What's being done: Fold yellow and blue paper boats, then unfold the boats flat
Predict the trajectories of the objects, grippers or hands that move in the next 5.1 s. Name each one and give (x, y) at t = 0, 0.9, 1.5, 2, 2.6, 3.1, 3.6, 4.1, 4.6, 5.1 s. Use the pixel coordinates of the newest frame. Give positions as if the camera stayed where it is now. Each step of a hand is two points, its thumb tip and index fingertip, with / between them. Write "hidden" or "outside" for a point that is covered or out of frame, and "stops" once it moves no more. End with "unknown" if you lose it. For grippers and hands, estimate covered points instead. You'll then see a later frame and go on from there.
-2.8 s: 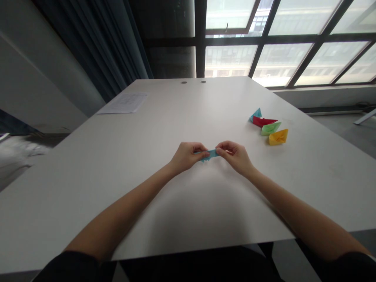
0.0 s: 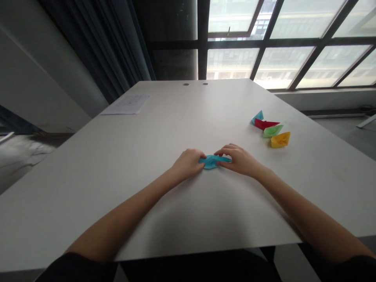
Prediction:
light blue paper boat: (211, 161) (204, 163) (207, 158) (210, 156) (210, 158) (210, 158) (207, 161) (206, 161) (210, 160) (215, 163)
left hand: (205, 163)/(208, 160) (204, 169)/(201, 161) (197, 163)/(198, 158) (198, 159)/(200, 161) (199, 162)/(200, 162) (199, 163)/(201, 164) (198, 163)/(200, 163) (199, 164)/(200, 158) (200, 166)/(200, 161) (190, 149)/(185, 136)
right hand: (219, 162)/(215, 157) (210, 163)/(210, 164) (217, 154)/(213, 144) (221, 159)/(220, 159) (217, 159)/(217, 159) (218, 159)/(213, 157) (210, 162)/(207, 162) (211, 164)/(205, 160) (218, 154)/(213, 148) (235, 155)/(231, 140)

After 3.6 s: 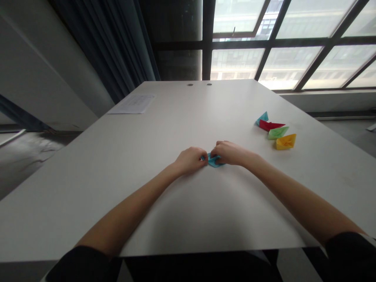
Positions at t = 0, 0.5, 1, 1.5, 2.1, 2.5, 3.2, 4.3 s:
light blue paper boat: (214, 161) (213, 161) (218, 160) (222, 163) (222, 163) (235, 161) (313, 161) (335, 162)
left hand: (205, 162)/(207, 163) (207, 163)/(208, 158) (208, 165)/(208, 161) (198, 148)/(192, 136) unknown
right hand: (218, 162)/(214, 161) (218, 163)/(212, 160) (227, 153)/(221, 147) (242, 155)/(238, 141) (237, 153)/(230, 143) (243, 161)/(239, 160) (320, 160)/(314, 160) (237, 158)/(233, 140)

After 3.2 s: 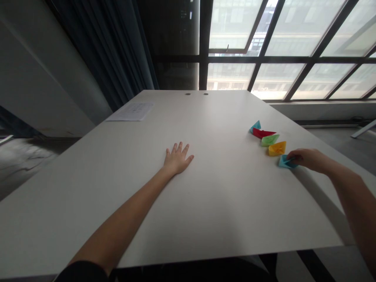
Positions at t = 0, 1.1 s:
light blue paper boat: (288, 162) (296, 161)
right hand: (292, 161)/(288, 161) (228, 160)/(225, 145)

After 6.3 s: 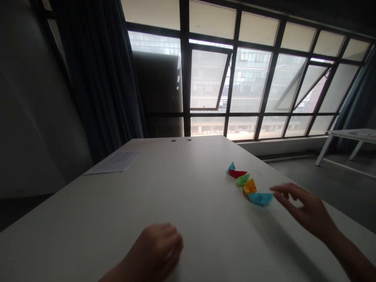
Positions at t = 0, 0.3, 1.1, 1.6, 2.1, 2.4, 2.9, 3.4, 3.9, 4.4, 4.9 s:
light blue paper boat: (260, 199) (260, 199) (202, 209) (199, 213) (194, 210) (195, 210) (193, 212) (193, 216) (188, 210) (191, 213) (187, 208)
yellow paper boat: (250, 187) (250, 187) (196, 192) (186, 199) stops
left hand: (173, 237)/(175, 237) (174, 204)/(172, 196) (187, 213)/(184, 209) (181, 213)/(183, 210) (184, 210)/(183, 205) (186, 215)/(186, 206) (184, 213)/(186, 210) (185, 213)/(186, 212) (182, 209)/(183, 207) (185, 213)/(186, 209) (178, 210)/(179, 202)
right hand: (273, 196)/(270, 187) (258, 192)/(259, 181) (197, 191)/(199, 186) (197, 203)/(197, 199) (195, 208)/(195, 206) (192, 209)/(193, 210) (190, 209)/(192, 212) (189, 210)/(189, 214) (188, 213)/(188, 209) (188, 213)/(187, 211) (192, 204)/(193, 206)

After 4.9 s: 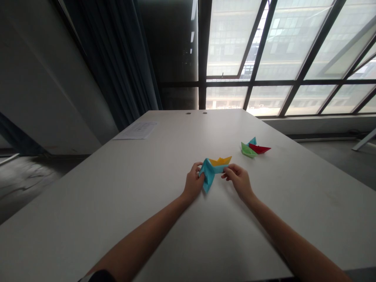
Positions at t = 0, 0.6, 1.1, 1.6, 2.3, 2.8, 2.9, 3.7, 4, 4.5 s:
light blue paper boat: (209, 173) (211, 171) (211, 173) (206, 168) (206, 169) (203, 170) (203, 170) (213, 178) stops
left hand: (205, 172)/(205, 166) (210, 174)/(203, 161) (209, 171)/(202, 168) (203, 169)/(198, 163) (205, 171)/(200, 172) (197, 164)/(195, 167) (197, 164)/(197, 166) (207, 171)/(209, 171) (211, 175)/(211, 171) (206, 170)/(207, 172)
right hand: (224, 168)/(224, 170) (223, 169)/(229, 164) (217, 177)/(215, 174) (215, 182)/(212, 180) (216, 178)/(215, 177) (211, 187)/(209, 178) (210, 187)/(209, 176) (221, 181)/(215, 173) (220, 177)/(218, 176) (220, 175)/(215, 174)

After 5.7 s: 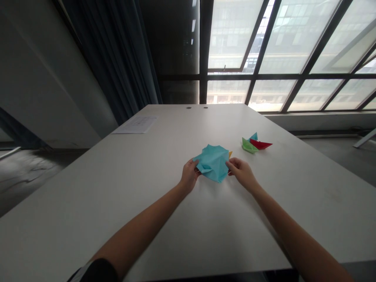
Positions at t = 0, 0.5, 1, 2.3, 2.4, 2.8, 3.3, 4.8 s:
light blue paper boat: (213, 163) (215, 166) (213, 161) (209, 155) (212, 154) (214, 153) (216, 151) (219, 162)
left hand: (201, 161)/(201, 160) (207, 164)/(204, 161) (200, 160)/(197, 158) (193, 154)/(197, 151) (196, 153)/(199, 151) (198, 150)/(199, 148) (203, 150)/(196, 147) (207, 166)/(203, 163)
right hand: (226, 162)/(227, 165) (222, 167)/(224, 163) (233, 159)/(232, 160) (217, 181)/(218, 180) (219, 174)/(218, 172) (228, 163)/(225, 162) (222, 169)/(221, 157) (228, 170)/(224, 155)

